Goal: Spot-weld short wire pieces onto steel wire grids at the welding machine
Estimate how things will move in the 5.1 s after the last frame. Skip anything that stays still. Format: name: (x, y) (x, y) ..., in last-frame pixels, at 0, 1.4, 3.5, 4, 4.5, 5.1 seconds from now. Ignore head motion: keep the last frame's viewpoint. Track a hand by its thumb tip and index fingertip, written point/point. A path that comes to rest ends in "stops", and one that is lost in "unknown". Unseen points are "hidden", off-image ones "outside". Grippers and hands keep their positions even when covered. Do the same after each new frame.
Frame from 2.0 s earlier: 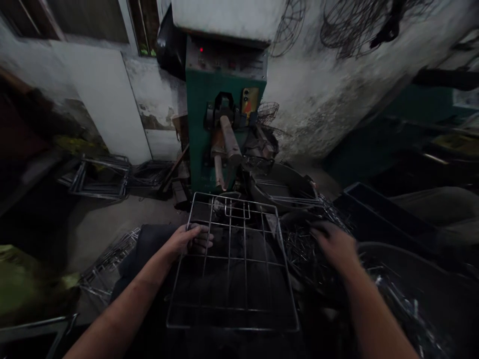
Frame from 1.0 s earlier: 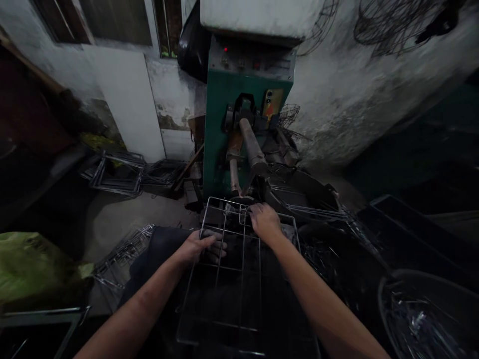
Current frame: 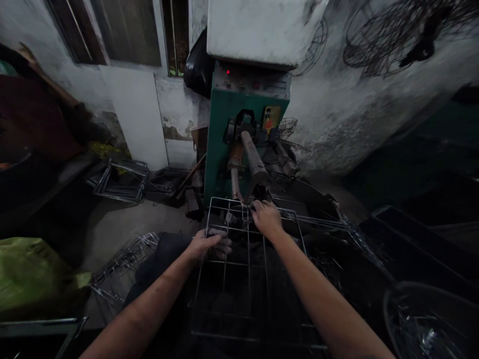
steel wire grid: (254, 263) (239, 261) (241, 259) (242, 270) stops
left hand: (222, 237)/(224, 234) (208, 243)/(206, 238) (194, 246)/(202, 253) (194, 250)/(198, 255) (199, 249)/(201, 254) (200, 251)/(200, 256)
right hand: (253, 209)/(253, 208) (278, 224)/(273, 224) unknown

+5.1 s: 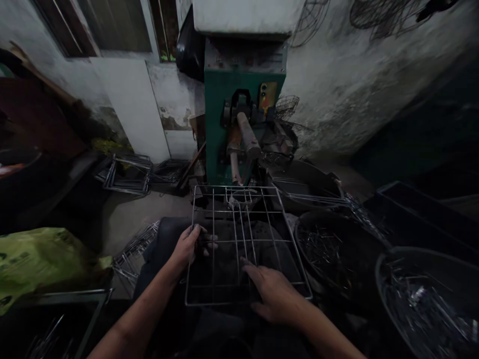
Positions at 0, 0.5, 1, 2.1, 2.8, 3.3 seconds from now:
steel wire grid: (242, 239) (244, 242) (243, 233) (245, 210) (245, 202) (234, 181)
long narrow wire loop: (249, 234) (248, 236) (245, 227) (248, 208) (246, 205) (237, 179)
left hand: (202, 225)/(203, 231) (201, 223)/(202, 229) (201, 216)/(202, 223) (206, 198)/(208, 204) (202, 194)/(205, 200) (201, 172)/(205, 177)
right hand: (259, 307)/(243, 271) (257, 311)/(241, 270) (254, 298)/(239, 261) (260, 258)/(256, 227) (261, 256)/(265, 246) (255, 211)/(256, 202)

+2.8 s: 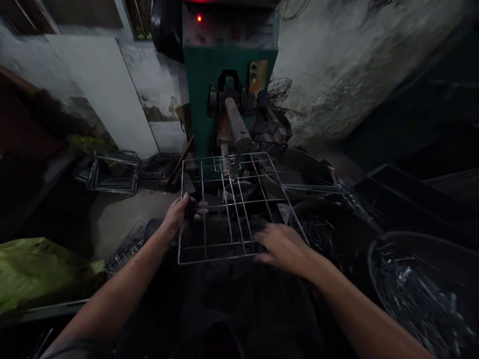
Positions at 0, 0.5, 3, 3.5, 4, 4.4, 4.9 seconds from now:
steel wire grid: (237, 202) (225, 179) hidden hidden (186, 176) (187, 208) (222, 202)
long narrow wire loop: (238, 204) (228, 177) hidden hidden hidden hidden hidden
short wire piece: hidden hidden hidden hidden (310, 276) (272, 243) (236, 199)
left hand: (190, 196)/(194, 202) (188, 171)/(193, 176) unknown
right hand: (256, 260)/(260, 247) (248, 210)/(249, 200) outside (298, 293)/(299, 287) (317, 277)/(308, 271) (278, 241)/(282, 242) (234, 199)/(240, 199)

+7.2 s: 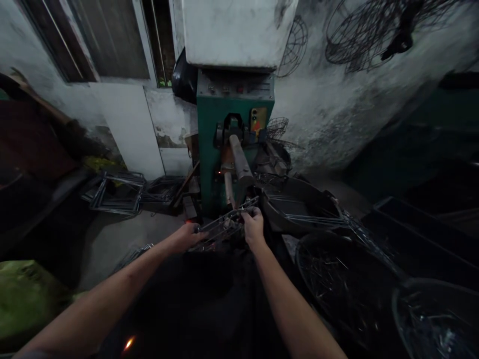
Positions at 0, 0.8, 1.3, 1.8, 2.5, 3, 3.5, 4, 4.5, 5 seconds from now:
steel wire grid: (226, 223) (227, 226) (221, 223) (239, 238) (239, 237) (240, 233) (240, 239) (240, 245) stops
pliers: hidden hidden hidden hidden hidden (310, 288) (260, 267) (266, 281) (267, 281) (273, 284)
right hand: (243, 210)/(249, 211) (243, 208)/(247, 212) (243, 216)/(244, 223) (335, 340)/(333, 342) (334, 293)/(333, 291) (308, 278)/(297, 274) (258, 266)/(255, 269) (265, 279)/(262, 280) (262, 280)/(262, 273) (268, 288)/(265, 277)

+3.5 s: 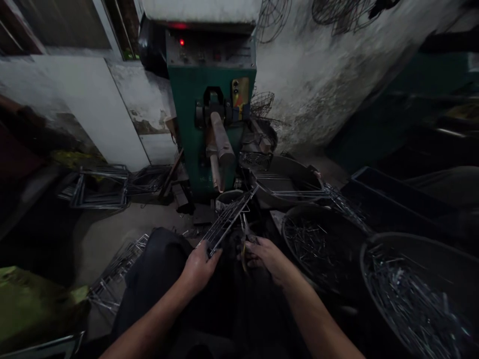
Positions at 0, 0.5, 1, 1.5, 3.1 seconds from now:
pliers: (246, 242) (252, 254) (253, 253) (259, 256) (257, 242)
left hand: (220, 250)/(216, 248) (219, 255)/(216, 252) (223, 259)/(218, 259) (225, 261)/(218, 259) unknown
right hand: (244, 242)/(242, 245) (250, 253)/(248, 254) (248, 253)/(248, 248) (254, 260)/(252, 251) (255, 257)/(250, 245)

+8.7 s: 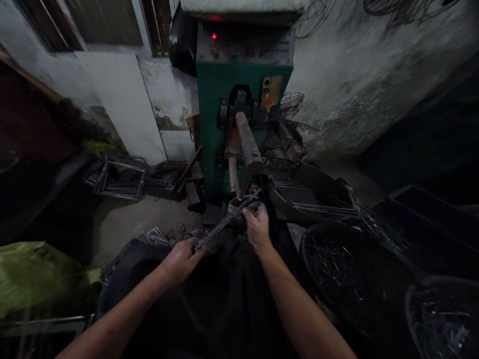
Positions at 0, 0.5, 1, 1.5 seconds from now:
left hand: (205, 246)/(203, 250) (207, 241)/(206, 245) (206, 239)/(204, 246) (217, 234)/(214, 242)
right hand: (244, 208)/(251, 207) (242, 204)/(248, 203) (241, 203)/(247, 202) (244, 225)/(244, 227)

